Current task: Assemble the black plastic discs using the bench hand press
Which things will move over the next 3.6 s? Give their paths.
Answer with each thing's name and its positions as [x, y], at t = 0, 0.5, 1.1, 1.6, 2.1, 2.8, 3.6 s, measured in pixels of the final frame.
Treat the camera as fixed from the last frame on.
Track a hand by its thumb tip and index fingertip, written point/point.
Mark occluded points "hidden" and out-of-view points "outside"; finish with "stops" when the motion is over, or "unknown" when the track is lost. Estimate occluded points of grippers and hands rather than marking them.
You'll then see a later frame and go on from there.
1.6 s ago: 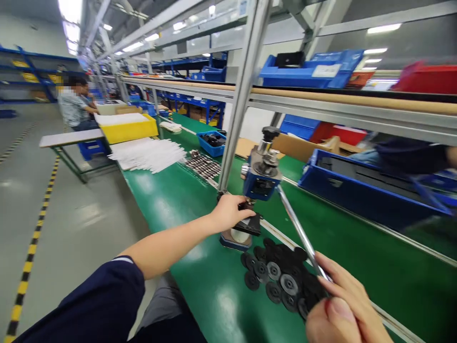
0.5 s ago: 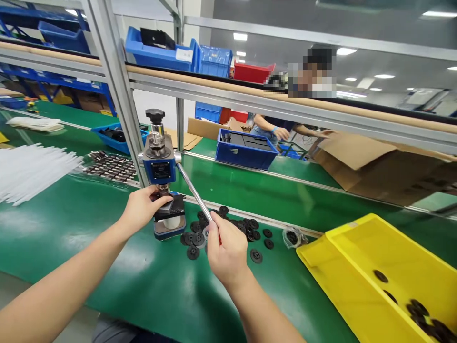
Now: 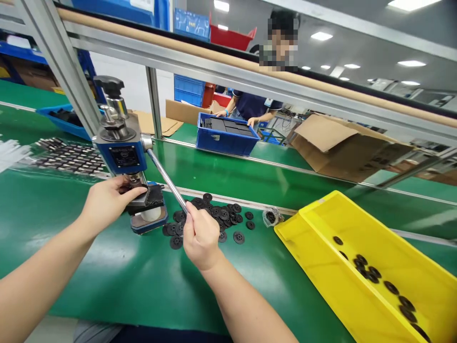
steel press lever with red knob: [171, 186] [172, 183] [156, 181] [156, 188] [180, 92] stops
black disc and rotor assembly: [130, 188] [131, 185] [133, 181] [132, 180] [133, 221] [164, 252] [164, 257]
left hand: [145, 187]/[141, 185] [146, 187]/[142, 184] [148, 184]/[142, 182] [147, 182]/[140, 182] [126, 215]/[134, 217] [163, 243]/[164, 258] [159, 240]/[165, 262]
right hand: [190, 218]/[188, 202] [190, 217]/[190, 201] [192, 214]/[187, 198] [190, 213]/[188, 193] unknown

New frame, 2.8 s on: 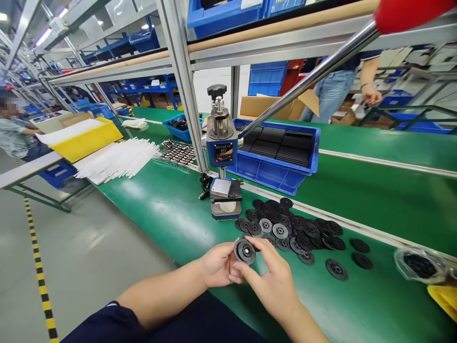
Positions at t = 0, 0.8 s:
right hand: [242, 260]/[245, 239] [258, 281]/[250, 268]

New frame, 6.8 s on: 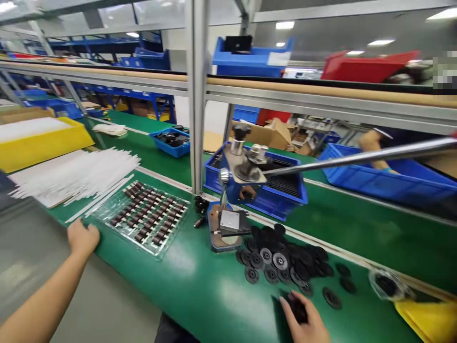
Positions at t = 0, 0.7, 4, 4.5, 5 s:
black disc and rotor assembly: [297, 309] [248, 288] hidden hidden hidden
dark cylindrical rotor with white shaft: hidden hidden hidden [124, 187] [201, 274]
left hand: [92, 224]/[86, 216] [227, 308]/[219, 271] [130, 187]/[124, 187] [125, 184]/[121, 183] [210, 283]/[212, 278]
right hand: [282, 302]/[290, 295] [243, 297]/[242, 276] unknown

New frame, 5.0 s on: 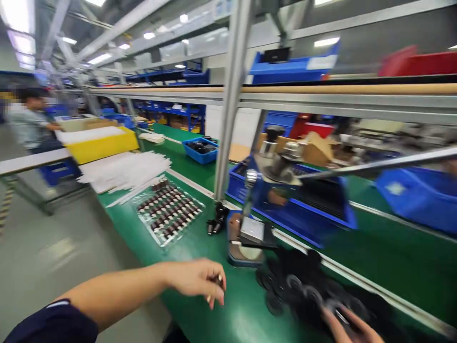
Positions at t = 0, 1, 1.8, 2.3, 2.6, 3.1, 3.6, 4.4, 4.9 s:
dark cylindrical rotor with white shaft: [218, 282] [278, 291] [280, 294] [279, 302] [279, 304] [283, 314] [280, 305] [274, 311] [278, 321]
black plastic disc: hidden [294, 290] [293, 300] [292, 306] [289, 307] [289, 319] [289, 314] [284, 314] [287, 327]
left hand: [227, 294]/[229, 291] [281, 280]/[278, 289] [282, 285]/[282, 300] [284, 291]/[280, 305] [283, 293]/[280, 310] [295, 323]/[291, 325] [289, 327]/[289, 318] [291, 336]/[284, 324] outside/[287, 336]
right hand: [321, 293]/[329, 289] [298, 295]/[299, 281] [296, 305]/[288, 286] [296, 329]/[292, 297] [287, 335]/[294, 303] [277, 341]/[290, 307] outside outside outside

